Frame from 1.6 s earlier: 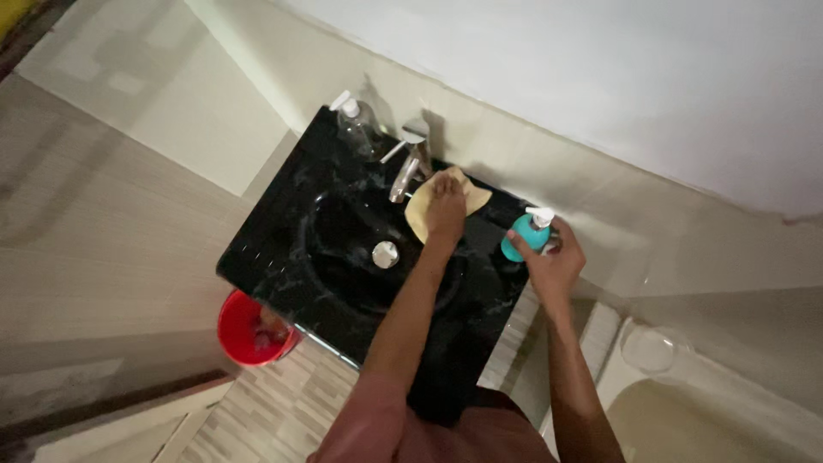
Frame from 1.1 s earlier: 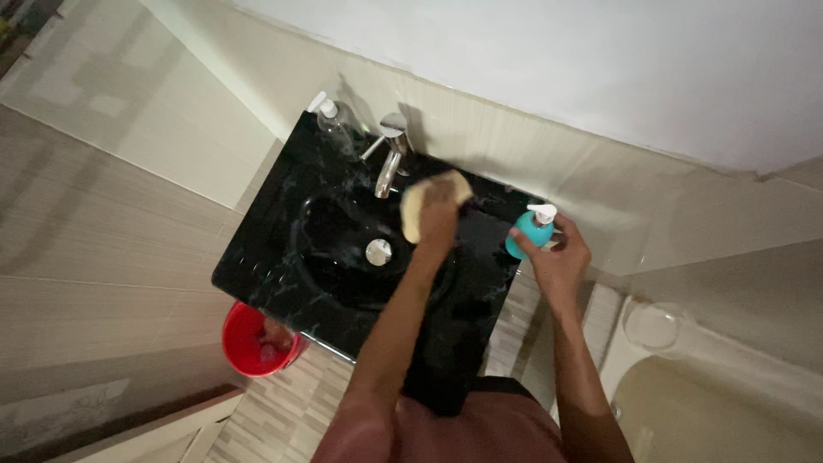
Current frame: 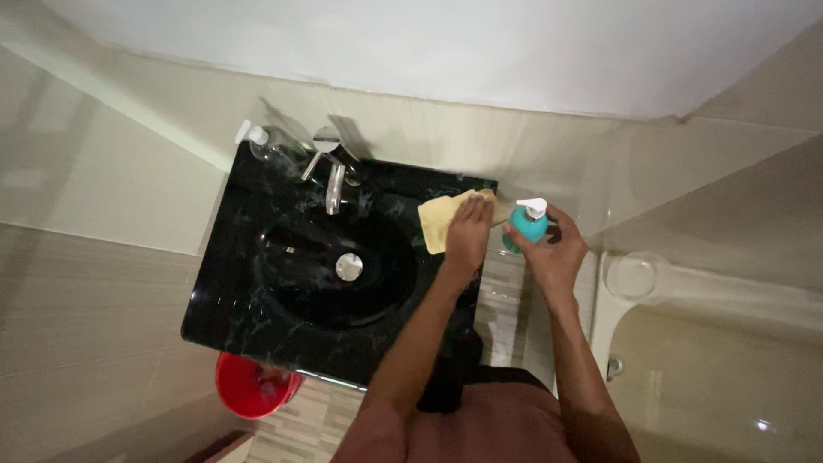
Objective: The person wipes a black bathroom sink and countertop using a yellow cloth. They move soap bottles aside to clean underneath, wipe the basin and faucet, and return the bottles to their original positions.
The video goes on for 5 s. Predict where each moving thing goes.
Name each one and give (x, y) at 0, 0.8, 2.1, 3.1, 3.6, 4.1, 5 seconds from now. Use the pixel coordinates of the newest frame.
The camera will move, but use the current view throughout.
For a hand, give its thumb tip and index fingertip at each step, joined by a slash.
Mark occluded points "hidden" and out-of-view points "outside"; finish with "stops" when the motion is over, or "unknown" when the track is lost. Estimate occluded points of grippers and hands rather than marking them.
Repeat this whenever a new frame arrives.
yellow cloth: (455, 219) (448, 202) (450, 199) (435, 245) (422, 292) (416, 307) (423, 226)
teal soap pump bottle: (526, 224) (528, 238) (528, 257) (515, 268) (506, 286) (506, 305) (516, 307)
left hand: (483, 222)/(485, 201) (473, 198)/(474, 179) (480, 202)/(480, 194) (465, 241)/(469, 227) (451, 308)/(456, 298) (445, 322)/(453, 303) (453, 221)/(463, 211)
right hand: (507, 227)/(543, 207) (510, 240)/(545, 222) (512, 257)/(543, 239) (501, 268)/(525, 251) (492, 286)/(515, 272) (489, 308)/(518, 291) (500, 311)/(533, 292)

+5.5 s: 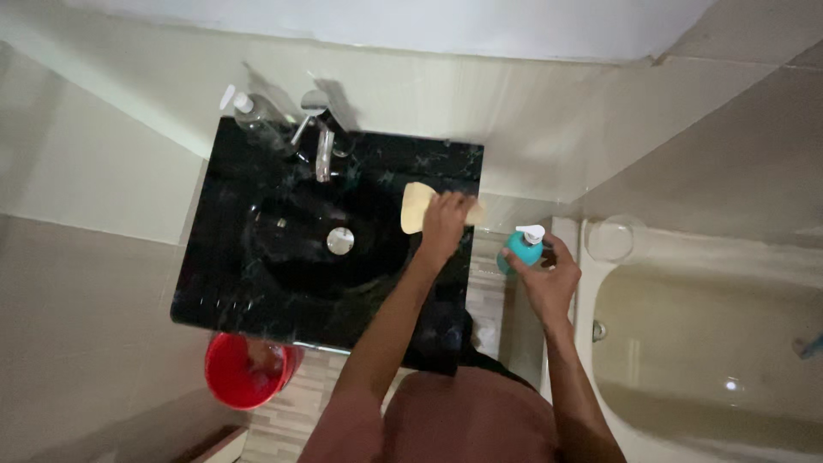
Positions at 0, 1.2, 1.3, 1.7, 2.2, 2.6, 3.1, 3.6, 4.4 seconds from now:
yellow cloth: (432, 208) (469, 199) (469, 219) (447, 204) (436, 238) (413, 269) (415, 256) (440, 207) (475, 180)
teal soap pump bottle: (522, 250) (534, 267) (530, 272) (521, 299) (520, 317) (528, 324) (531, 324) (540, 328) (542, 333)
left hand: (462, 213)/(472, 200) (490, 244)/(484, 240) (488, 263)/(483, 258) (471, 237)/(469, 238) (463, 264)/(464, 262) (434, 295)/(439, 290) (446, 280)/(443, 278) (465, 236)/(464, 235) (489, 214)/(486, 214)
right hand: (506, 252)/(535, 235) (518, 265)/(553, 254) (514, 269)/(550, 259) (505, 293)/(542, 288) (506, 309)/(542, 308) (514, 318)/(551, 317) (513, 318)/(552, 317) (516, 322)/(558, 324) (526, 322)/(566, 332)

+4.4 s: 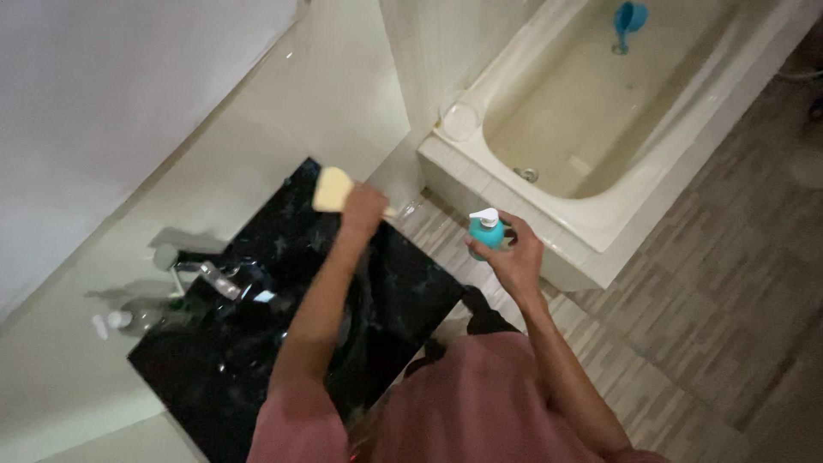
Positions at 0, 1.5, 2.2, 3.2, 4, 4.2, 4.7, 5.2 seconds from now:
yellow cloth: (342, 194) (351, 300) (349, 245) (361, 292) (370, 331) (327, 373) (313, 382) (382, 321)
teal soap pump bottle: (486, 233) (286, 210) (279, 211) stops
left hand: (378, 203)/(377, 204) (350, 283)/(340, 278) (317, 338)/(302, 340) (265, 395)/(233, 400) (250, 420)/(223, 410) (254, 424)/(221, 418) (244, 424)/(221, 412) (271, 410)/(257, 406)
right hand: (471, 238)/(498, 213) (278, 227)/(273, 192) (347, 256)/(318, 249) (356, 321)/(337, 318) (349, 355)/(342, 348) (302, 393)/(305, 384) (292, 406)/(294, 393) (376, 337)/(354, 334)

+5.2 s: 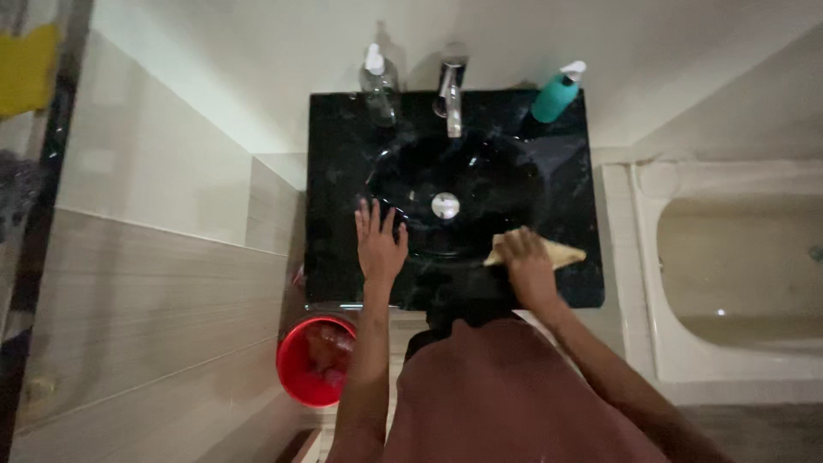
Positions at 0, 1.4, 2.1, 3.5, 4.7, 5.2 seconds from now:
yellow cloth: (535, 252) (542, 295) (508, 266) (467, 239) (420, 217) (413, 236)
left hand: (401, 223)/(390, 210) (489, 278)/(459, 258) (428, 270)/(417, 246) (397, 232)/(374, 215) (398, 241)/(344, 224) (364, 245)/(328, 226)
right hand: (515, 258)/(504, 239) (519, 297)/(507, 285) (478, 270)/(464, 255) (438, 244)/(432, 237) (394, 236)/(380, 225) (383, 247)/(364, 241)

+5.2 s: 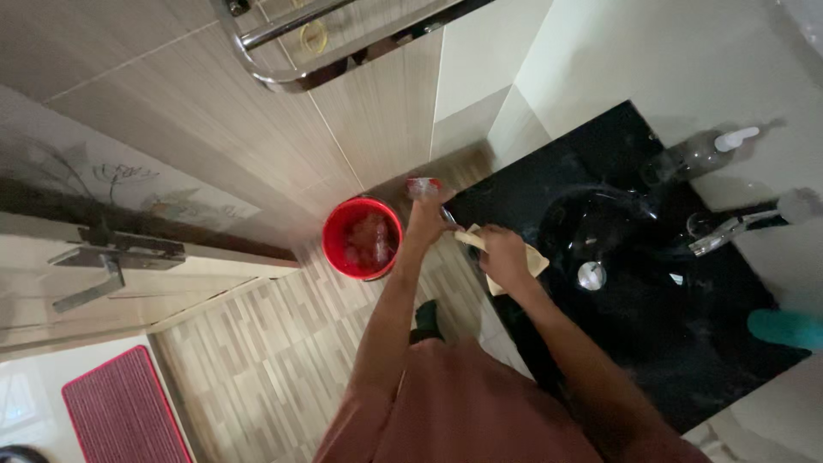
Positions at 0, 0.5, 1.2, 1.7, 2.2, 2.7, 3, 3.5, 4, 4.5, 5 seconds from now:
yellow cloth: (509, 261) (504, 245) (532, 297) (540, 284) (664, 377) (662, 397) (670, 374) (694, 345) (606, 381) (560, 303) (522, 283)
left hand: (462, 233)/(450, 195) (450, 211)/(449, 187) (486, 197)/(484, 176) (518, 250)/(530, 229) (584, 340)/(584, 320) (619, 341)/(630, 314) (626, 340)/(631, 317) (624, 349)/(629, 327) (541, 314)/(551, 291) (496, 243)/(492, 214) (443, 187)/(429, 168)
right hand: (479, 248)/(471, 230) (490, 228)/(487, 209) (516, 273)/(515, 263) (527, 262)/(531, 251) (641, 338)/(649, 325) (645, 374)/(646, 353) (656, 352)/(665, 335) (694, 326)/(703, 317) (580, 366)/(580, 351) (534, 287)/(532, 273) (490, 279)/(492, 271)

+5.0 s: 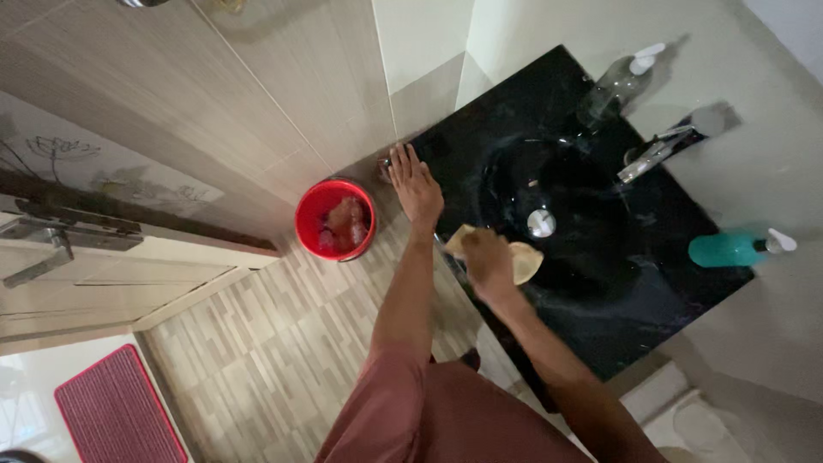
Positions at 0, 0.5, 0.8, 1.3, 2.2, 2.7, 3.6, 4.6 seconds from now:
yellow cloth: (499, 256) (484, 192) (478, 190) (487, 134) (491, 111) (522, 129) (470, 181) (525, 277)
left hand: (422, 163)/(409, 144) (436, 153)/(425, 124) (436, 145)/(424, 115) (430, 143)/(420, 117) (422, 117)/(421, 102) (423, 119)/(421, 104) (442, 141)/(447, 119) (452, 217)/(445, 214)
right hand: (468, 253)/(469, 245) (457, 186)/(456, 167) (452, 198)/(459, 176) (466, 122)/(468, 115) (464, 84)/(480, 77) (502, 123)/(506, 100) (475, 158)/(482, 158) (494, 252)/(508, 257)

